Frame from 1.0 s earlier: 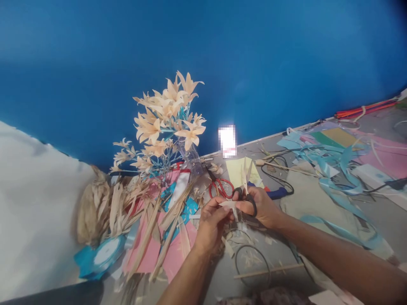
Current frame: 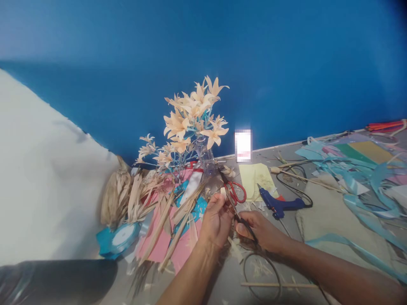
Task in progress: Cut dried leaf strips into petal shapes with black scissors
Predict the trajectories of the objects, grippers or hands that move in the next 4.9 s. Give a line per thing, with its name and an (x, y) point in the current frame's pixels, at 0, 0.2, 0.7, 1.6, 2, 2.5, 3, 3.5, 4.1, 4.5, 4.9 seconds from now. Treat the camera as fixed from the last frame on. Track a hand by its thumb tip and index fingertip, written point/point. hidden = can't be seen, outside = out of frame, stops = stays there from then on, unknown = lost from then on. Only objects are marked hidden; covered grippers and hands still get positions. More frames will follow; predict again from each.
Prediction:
black-handled scissors: (237, 217) (237, 216) (236, 215) (236, 213) (236, 214) (240, 212) (237, 215) (254, 199) (268, 193) (264, 198) (263, 201)
dried leaf petal piece: (223, 193) (224, 194) (225, 194) (225, 194) (225, 194) (224, 194) (225, 194) (234, 199) (247, 207) (248, 216) (249, 216)
left hand: (226, 195)/(222, 201) (227, 195)/(225, 202) (228, 197)/(223, 203) (227, 196)/(224, 203) (227, 197)/(223, 202) (225, 196)/(222, 201) (227, 197)/(224, 205) (234, 200)/(229, 204) (238, 207)/(241, 202) (255, 221)/(251, 221) (256, 221)/(250, 220)
right hand: (235, 227)/(246, 233) (234, 230)/(244, 233) (235, 228)/(243, 235) (234, 228)/(244, 236) (234, 230)/(245, 239) (238, 224)/(248, 237) (235, 229)/(245, 237) (242, 211)/(245, 211) (254, 206)/(256, 200) (253, 214)/(254, 207) (252, 218)/(254, 210)

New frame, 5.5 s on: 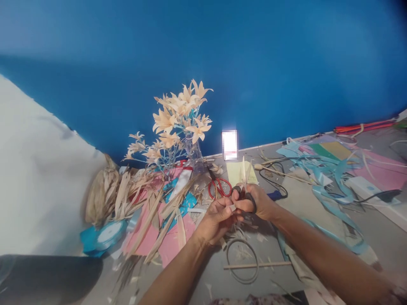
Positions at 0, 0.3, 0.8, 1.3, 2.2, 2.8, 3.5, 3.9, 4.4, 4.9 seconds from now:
dried leaf petal piece: (231, 208) (229, 200) (230, 203) (231, 198) (230, 203) (228, 202) (228, 204) (229, 203) (230, 200) (230, 196)
left hand: (232, 209)/(232, 212) (229, 205)/(230, 200) (230, 203)/(232, 201) (228, 198)/(227, 199) (228, 207)/(231, 205) (234, 206)/(231, 204) (226, 201)/(229, 204) (220, 197)/(229, 203) (220, 199)/(230, 200) (226, 194)/(229, 195)
right hand: (234, 205)/(236, 200) (235, 199)/(238, 194) (234, 200)/(236, 198) (238, 200)/(241, 198) (232, 206)/(237, 200) (230, 206)/(236, 202) (231, 206)/(235, 200) (233, 205)/(235, 199) (232, 199)/(236, 197) (231, 195)/(235, 193)

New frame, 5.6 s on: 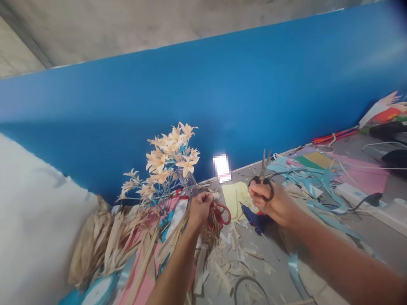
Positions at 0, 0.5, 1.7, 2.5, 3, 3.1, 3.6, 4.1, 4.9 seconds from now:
black-handled scissors: (262, 179) (264, 148) (238, 174) (220, 194) (223, 200) (224, 200) (226, 201) (233, 178) (248, 164)
dried leaf petal piece: (214, 196) (213, 188) (218, 185) (203, 188) (203, 188) (203, 188) (203, 187) (216, 190) hidden
left hand: (217, 196)/(214, 199) (212, 189)/(209, 192) (215, 187)/(215, 190) (203, 188)/(203, 190) (202, 188)/(200, 192) (202, 188)/(201, 191) (202, 188)/(200, 191) (216, 191)/(213, 194) unknown
right hand: (249, 186)/(254, 193) (245, 158)/(253, 166) (222, 188)/(227, 183) (223, 200)/(223, 212) (225, 216)/(229, 219) (226, 216)/(230, 219) (224, 218)/(235, 217) (220, 196)/(223, 190) (238, 180)/(243, 177)

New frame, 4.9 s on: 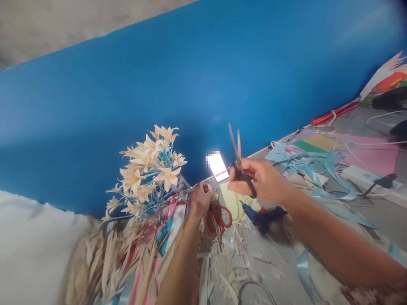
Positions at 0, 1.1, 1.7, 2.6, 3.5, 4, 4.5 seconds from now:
black-handled scissors: (239, 167) (257, 197) (219, 222) (208, 217) (206, 222) (205, 224) (205, 226)
long dried leaf strip: hidden hidden hidden (206, 250) (199, 250) (202, 255) (205, 264)
right hand: (229, 188)/(235, 182) (244, 229)/(258, 224) (219, 247)/(228, 234) (204, 239)/(204, 229) (202, 239)/(205, 237) (203, 254)/(209, 247) (203, 261)/(207, 249)

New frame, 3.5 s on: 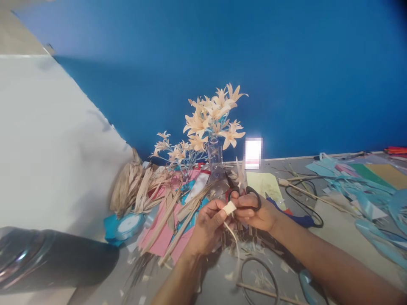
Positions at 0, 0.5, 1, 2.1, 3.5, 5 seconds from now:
black-handled scissors: (243, 190) (244, 190) (246, 191) (250, 196) (255, 190) (253, 189)
long dried leaf strip: (229, 208) (234, 213) (238, 219) (237, 220) (216, 201) (226, 202)
left hand: (227, 213)/(225, 216) (231, 216)/(230, 221) (235, 222)/(232, 226) (232, 227)/(228, 232) (223, 205)/(217, 207) (230, 205)/(229, 205)
right hand: (238, 201)/(235, 202) (240, 212)/(240, 210) (241, 216)/(241, 210) (246, 221)/(243, 213) (242, 221)/(238, 201) (243, 209)/(240, 201)

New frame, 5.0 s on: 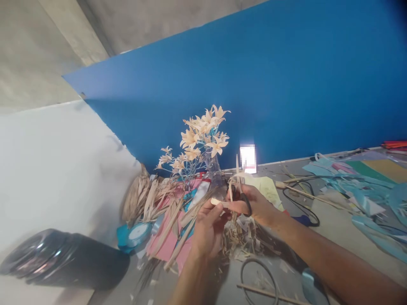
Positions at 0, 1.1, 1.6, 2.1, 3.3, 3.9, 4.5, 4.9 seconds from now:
black-handled scissors: (239, 189) (233, 206) (237, 188) (236, 198) (244, 204) (243, 198) (239, 194) (237, 193)
long dried leaf strip: (217, 202) (206, 193) (217, 198) (224, 211) (235, 224) (231, 210) (225, 207) (223, 206)
left hand: (220, 204)/(221, 204) (213, 193)/(212, 198) (219, 200)/(220, 205) unknown
right hand: (229, 205)/(231, 201) (234, 220)/(243, 225) (241, 204)/(235, 206) (232, 222)/(234, 211) (246, 233)/(244, 221) (240, 219)/(241, 211) (232, 216)/(233, 206) (227, 210)/(231, 203)

